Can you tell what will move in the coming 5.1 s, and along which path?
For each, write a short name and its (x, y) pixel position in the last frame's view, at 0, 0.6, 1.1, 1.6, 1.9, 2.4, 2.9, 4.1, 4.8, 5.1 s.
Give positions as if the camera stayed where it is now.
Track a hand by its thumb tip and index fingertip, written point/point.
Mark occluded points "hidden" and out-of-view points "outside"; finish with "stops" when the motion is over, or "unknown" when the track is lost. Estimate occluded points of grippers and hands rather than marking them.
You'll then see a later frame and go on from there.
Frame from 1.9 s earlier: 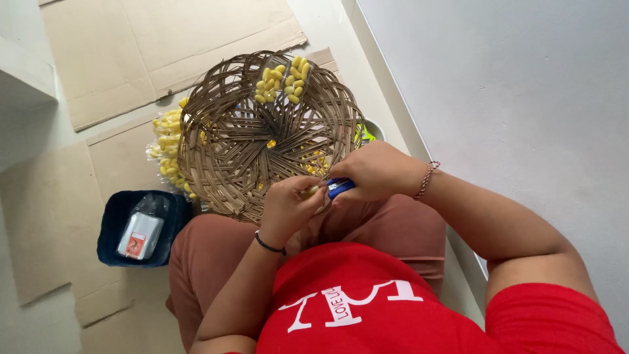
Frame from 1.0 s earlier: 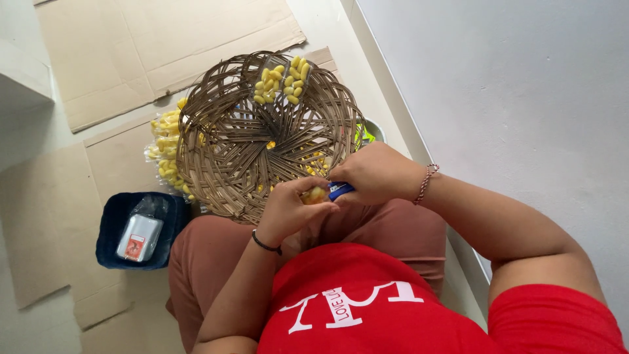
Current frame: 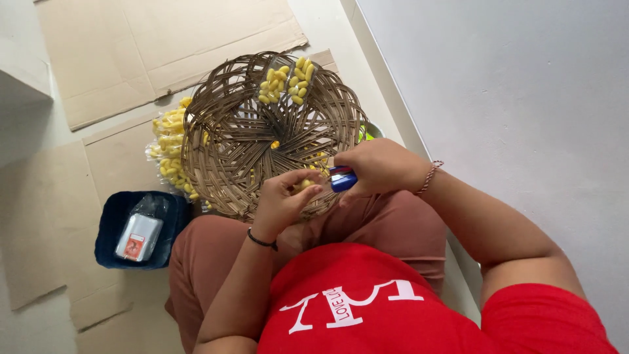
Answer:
blue stapler: (342, 179) (339, 169) (343, 168) (345, 180) (345, 189) (346, 190) (348, 188) (308, 159) (309, 151) (309, 151)
clear packet of yellow snacks: (308, 185) (313, 192) (315, 190) (312, 189) (310, 196) (314, 196) (320, 193) (283, 183) (283, 166) (291, 168)
left hand: (320, 191)/(318, 176) (318, 183)/(320, 175) (317, 183)/(319, 176) (320, 185)/(321, 180) (327, 188)/(327, 182) (329, 189)/(329, 185) (339, 203)/(335, 178) (281, 176)/(278, 162) (291, 176)/(280, 164) (303, 177)/(290, 164)
right hand: (345, 206)/(337, 167) (323, 185)/(325, 161) (324, 186)/(327, 164) (335, 201)/(337, 165) (339, 209)/(343, 178) (343, 204)/(347, 181) (344, 202)/(349, 180) (303, 177)/(307, 147) (295, 181)/(302, 179) (300, 182)/(298, 173)

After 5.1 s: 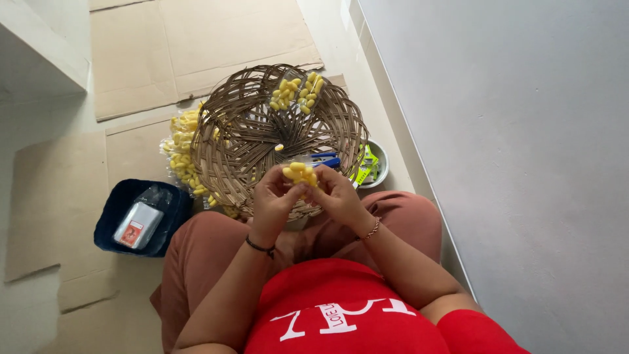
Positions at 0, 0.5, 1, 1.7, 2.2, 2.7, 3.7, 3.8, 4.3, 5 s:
clear packet of yellow snacks: (301, 175) (307, 177) (311, 177) (317, 181) (314, 177) (317, 180) (311, 182) (309, 183) (166, 162) (190, 177)
left hand: (312, 184)/(301, 170) (316, 186)/(306, 179) (326, 192)/(312, 171) (323, 188)/(310, 163) (309, 181)/(304, 165) (316, 187)/(313, 179) (317, 187)/(313, 179) (325, 192)/(315, 171) (170, 159)/(149, 159) (208, 185)/(191, 178)
right hand: (308, 189)/(307, 181) (310, 195)/(312, 181) (315, 187)/(326, 179) (310, 190)/(317, 178) (315, 187)/(326, 160) (317, 193)/(320, 180) (317, 191)/(327, 160) (320, 191)/(325, 177) (355, 173)/(365, 147) (348, 161)/(348, 153)

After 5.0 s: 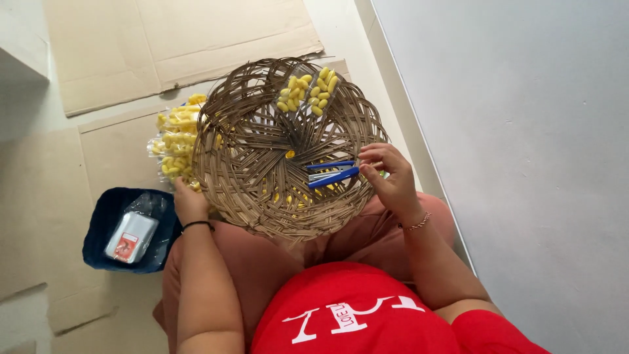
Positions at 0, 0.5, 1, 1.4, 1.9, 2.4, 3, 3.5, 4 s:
clear packet of yellow snacks: (322, 90) (322, 90) (320, 94) (331, 110) (333, 175) (347, 199) (347, 197) (342, 206) (344, 204)
left hand: (202, 185)/(184, 178) (194, 188)/(181, 173) (196, 186)/(174, 168) (165, 177)/(149, 175) (338, 191)/(330, 150) (355, 197)/(353, 177) (349, 192)/(345, 180) (343, 192)/(338, 187) (337, 188)/(335, 187)
right hand: (360, 164)/(360, 155) (343, 83)/(347, 80) (340, 89)/(343, 89) (355, 108)/(354, 113) (350, 170)/(353, 170) (356, 201)/(351, 187) (350, 194)/(355, 184) (346, 190)/(353, 175) (348, 190)/(348, 171)

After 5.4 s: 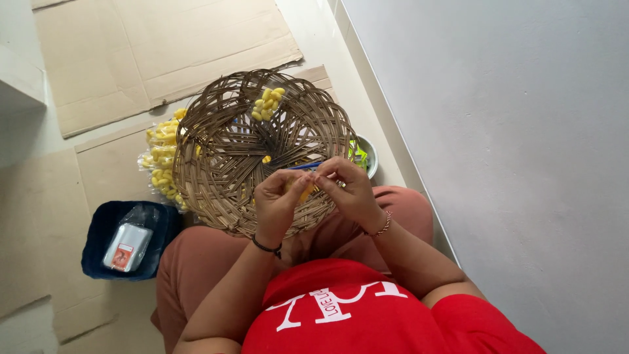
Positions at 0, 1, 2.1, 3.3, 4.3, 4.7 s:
left hand: (307, 179)/(305, 177) (283, 172)/(292, 172) (308, 177)/(297, 181) (309, 181)/(307, 178) (311, 184)/(309, 175) (307, 183)/(304, 178)

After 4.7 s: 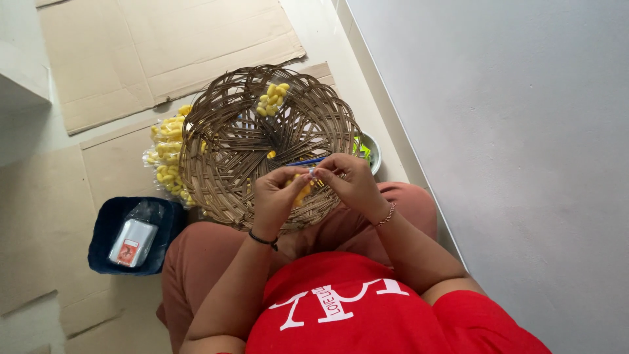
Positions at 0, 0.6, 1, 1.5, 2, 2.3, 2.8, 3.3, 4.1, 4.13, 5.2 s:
blue stapler: (308, 163) (308, 163) (305, 173) (317, 174) (320, 177) (320, 178) (322, 178) (323, 176) (324, 173) (324, 173) (330, 154)
clear packet of yellow snacks: (302, 189) (277, 184) (269, 182) (270, 175) (281, 175) (283, 177) (284, 177) (293, 175) (296, 172) (296, 172) (292, 177)
left hand: (311, 178)/(308, 172) (291, 175)/(286, 169) (282, 181)/(280, 174) (285, 178)/(286, 173) (295, 181)/(296, 177) (297, 183)/(297, 177) (298, 183)/(298, 177) (307, 195)/(301, 165) (309, 186)/(308, 170) (309, 185)/(308, 169) (306, 174)/(303, 165)
right hand: (315, 171)/(316, 173) (329, 155)/(329, 156) (308, 186)/(301, 158) (319, 199)/(310, 160) (319, 199)/(314, 168) (320, 198)/(314, 170) (322, 197)/(315, 170) (323, 191)/(314, 167) (325, 185)/(317, 164) (325, 185)/(317, 164) (315, 174)/(317, 149)

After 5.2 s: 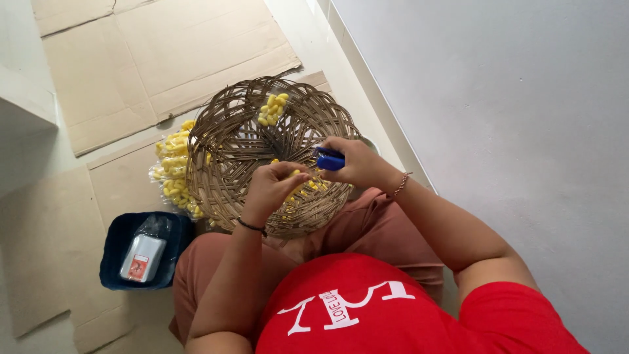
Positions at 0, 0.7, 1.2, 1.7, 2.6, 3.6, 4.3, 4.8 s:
blue stapler: (330, 159) (327, 164) (333, 176) (330, 180) stops
clear packet of yellow snacks: (295, 184) (300, 194) (302, 197) (298, 189) (299, 188) (309, 197) (310, 196) (304, 191)
left hand: (309, 181)/(305, 172) (306, 178)/(307, 176) (308, 187)/(308, 181) (311, 186)/(313, 182) (316, 193)/(316, 179) (311, 186)/(315, 184) (311, 188)/(313, 187) (317, 198)/(318, 174)
right hand: (318, 180)/(319, 156) (315, 180)/(315, 164) (330, 201)/(330, 169) (329, 201)/(324, 175) (329, 196)/(328, 176) (331, 205)/(326, 173) (328, 205)/(326, 178) (326, 200)/(326, 177)

